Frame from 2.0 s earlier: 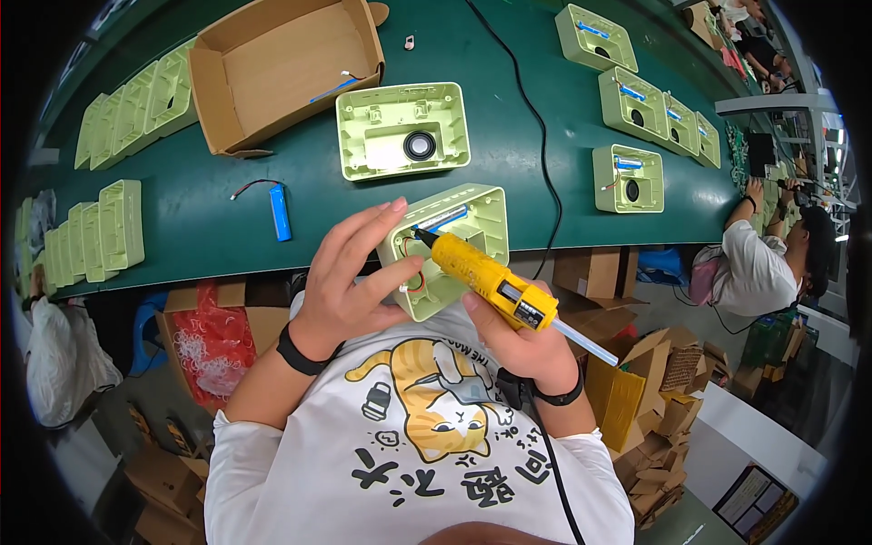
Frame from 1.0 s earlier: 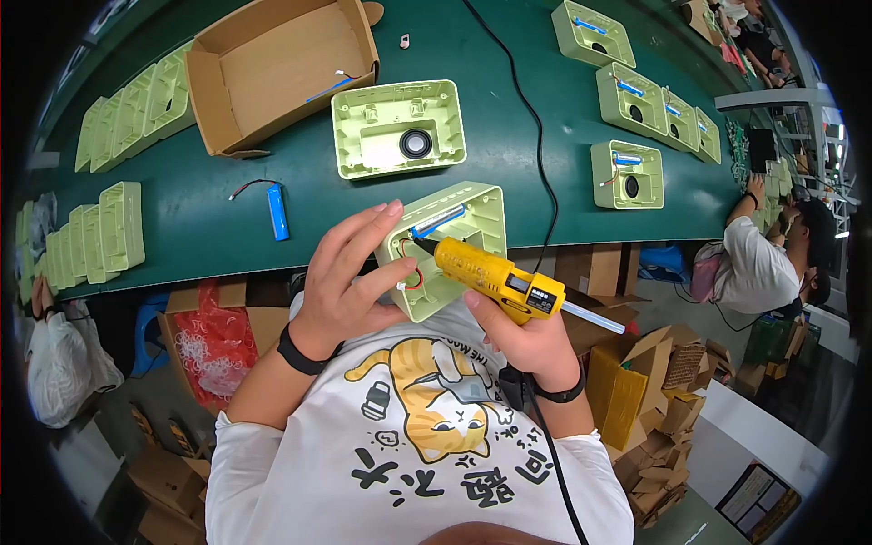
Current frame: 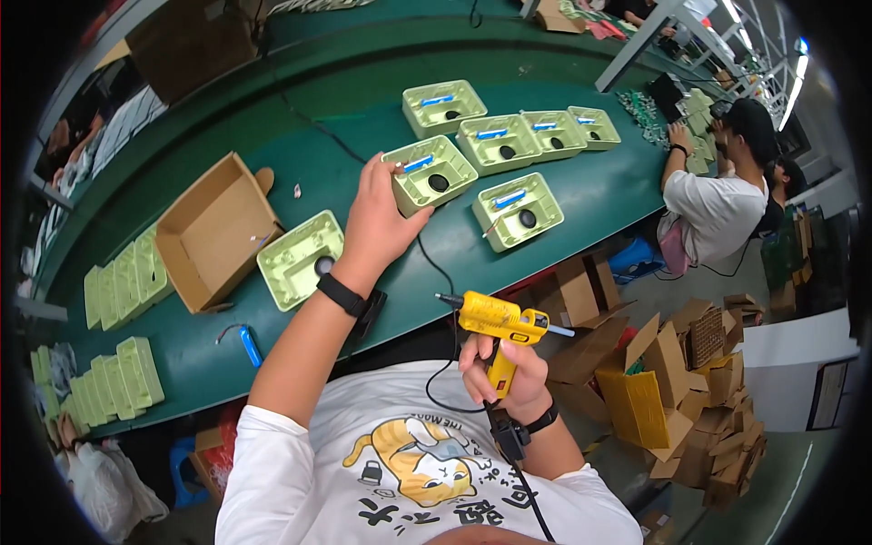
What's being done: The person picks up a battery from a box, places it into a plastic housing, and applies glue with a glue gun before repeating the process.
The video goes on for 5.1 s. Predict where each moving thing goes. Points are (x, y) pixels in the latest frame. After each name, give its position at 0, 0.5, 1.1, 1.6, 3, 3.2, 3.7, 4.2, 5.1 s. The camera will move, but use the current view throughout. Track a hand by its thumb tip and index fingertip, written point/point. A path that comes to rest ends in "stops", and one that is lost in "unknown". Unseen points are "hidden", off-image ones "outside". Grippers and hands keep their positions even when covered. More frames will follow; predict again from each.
yellow glue gun: (501, 322) (489, 306) (345, 309) (340, 303) (387, 319) (392, 313) (395, 314) (396, 316) (400, 320)
green plastic housing with battery: (429, 174) (451, 158) stops
green plastic housing: (302, 259) (308, 255) (310, 333) (310, 333) (310, 333) (310, 333) (310, 333) (314, 331) (318, 330)
blue battery with wires: (249, 346) (249, 346) (246, 339) (251, 336) (311, 319) (311, 318) (317, 314) (311, 315) (319, 312)
left hand: (422, 206)/(397, 166) (324, 304)/(321, 275) (259, 352)/(250, 350) (260, 328)/(250, 323) (321, 335)/(311, 328) (321, 335)/(310, 328) (323, 335)/(315, 327) (316, 339)/(312, 325) (328, 365)/(318, 320)
right hand: (509, 345)/(485, 353) (493, 326)/(472, 336) (337, 335)/(339, 331) (337, 331)/(351, 336) (382, 341)/(390, 340) (380, 332)/(382, 330) (386, 335)/(385, 324) (381, 334)/(383, 332) (387, 338)/(392, 331)

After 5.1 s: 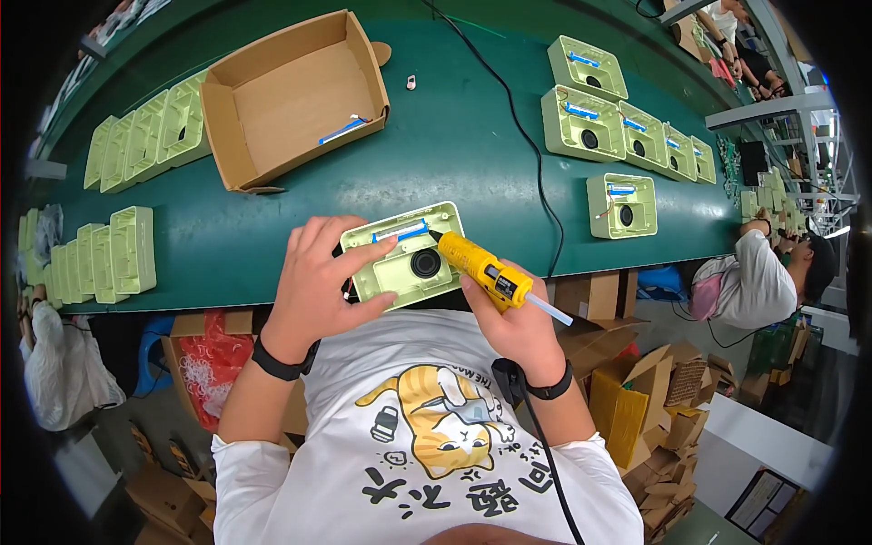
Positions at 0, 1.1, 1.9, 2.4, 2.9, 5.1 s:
yellow glue gun: (484, 268) (482, 312) (496, 307) (502, 299) (490, 301) (625, 291)
green plastic housing with battery: (583, 125) (431, 277) (436, 284) (432, 280) hidden (581, 120)
green plastic housing: (403, 256) (431, 279) (435, 285) (432, 281) hidden (596, 205)
blue battery with wires: (401, 232) (431, 250) (438, 257) (431, 253) hidden (594, 187)
left hand: (383, 294)/(392, 239) (421, 328)/(392, 273) (425, 333)/(399, 275) (424, 330)/(395, 269) unknown
right hand: (464, 284)/(469, 277) (461, 327)/(463, 320) (473, 328)/(472, 315) (469, 326)/(471, 296) (465, 324)/(465, 311) (618, 305)/(602, 304)

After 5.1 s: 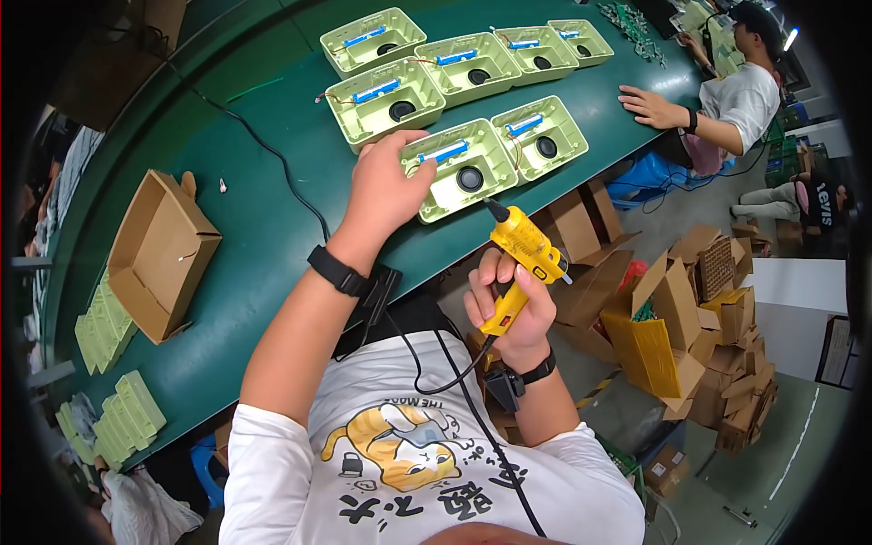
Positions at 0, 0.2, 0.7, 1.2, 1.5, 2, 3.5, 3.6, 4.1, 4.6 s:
yellow glue gun: (525, 249) (514, 245) (525, 251) (558, 240) (526, 247) (421, 180) (421, 173) (424, 173) (395, 197) (311, 313)
green plastic housing: (458, 169) (459, 169) (533, 107) stops
blue battery with wires: (443, 153) (446, 152) (526, 93) stops
green plastic housing: hidden hidden hidden hidden hidden hidden (252, 418) (280, 391) (292, 335) (292, 335)
green plastic housing: hidden hidden hidden hidden hidden (138, 393) (203, 366) (226, 339) (233, 274) (233, 274)
blue battery with wires: (191, 265) (191, 265) (191, 265) (191, 265) (191, 265) (191, 265) (191, 265) (191, 265) (216, 244) (159, 278)
left hand: (428, 167)/(418, 135) (429, 158)/(424, 139) (412, 181)/(399, 143) (495, 166)/(483, 124) (257, 290)/(275, 300) (171, 394)/(146, 399) (230, 405)/(219, 409) (255, 380)/(243, 382) (211, 246)/(201, 239) (173, 291)/(163, 279)
right hand: (522, 271)/(502, 279) (514, 265)/(495, 273) (522, 270)/(503, 275) (554, 260)/(535, 264) (524, 260)/(504, 265) (415, 198)/(400, 209) (424, 183)/(410, 191) (431, 185)/(416, 195) (395, 223)/(389, 227) (308, 342)/(314, 327)

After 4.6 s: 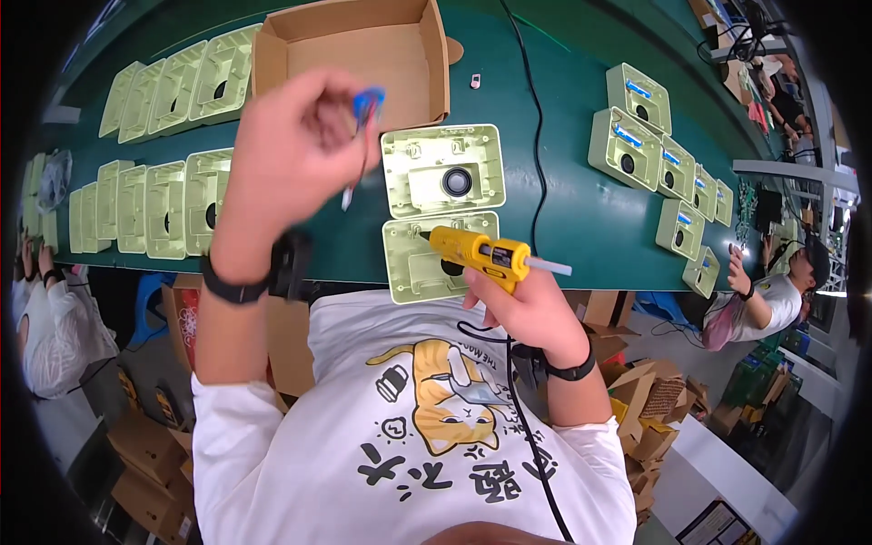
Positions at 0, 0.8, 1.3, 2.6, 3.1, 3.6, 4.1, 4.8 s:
yellow glue gun: (480, 253) (518, 259) (486, 278) (514, 281) (510, 282) (505, 279) (509, 284) (496, 300)
green plastic housing: (439, 259) (439, 259) (439, 259) (439, 259) (439, 259) (443, 257) (437, 261) (453, 270)
blue battery with wires: (367, 102) (334, 235) (392, 249) (450, 237) (445, 235) (442, 231) (436, 235) (450, 240)
left hand: (369, 130)/(363, 105) (331, 232)/(329, 215) (389, 261)/(356, 251) (445, 257)/(425, 249) (419, 251)/(407, 244) (404, 271)/(420, 239) (405, 304)/(420, 250) (419, 311)/(422, 261)
right hand: (466, 278)/(462, 263) (499, 277)/(490, 269) (481, 300)/(489, 291) (496, 300)/(492, 291) (493, 301)/(489, 291) (488, 295)/(489, 289) (491, 300)/(492, 293) (486, 318)/(486, 309)

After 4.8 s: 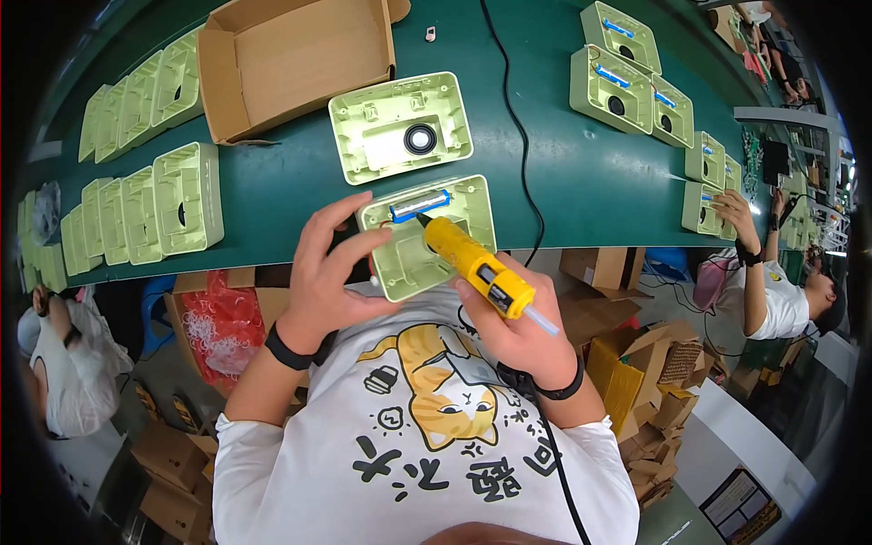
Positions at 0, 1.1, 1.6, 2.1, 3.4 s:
yellow glue gun: (477, 266) (495, 273) (501, 274) (497, 270) (601, 315)
green plastic housing: (426, 237) (435, 243) (434, 243) (432, 243) (525, 203)
blue battery with wires: (420, 204) (438, 216) (433, 214) (429, 213) (539, 182)
left hand: (398, 286)/(388, 230) (415, 304)/(417, 260) unknown
right hand: (467, 287)/(466, 277) (468, 296)/(466, 279) (471, 298)/(470, 278) (472, 296)/(466, 277) (607, 349)/(574, 356)

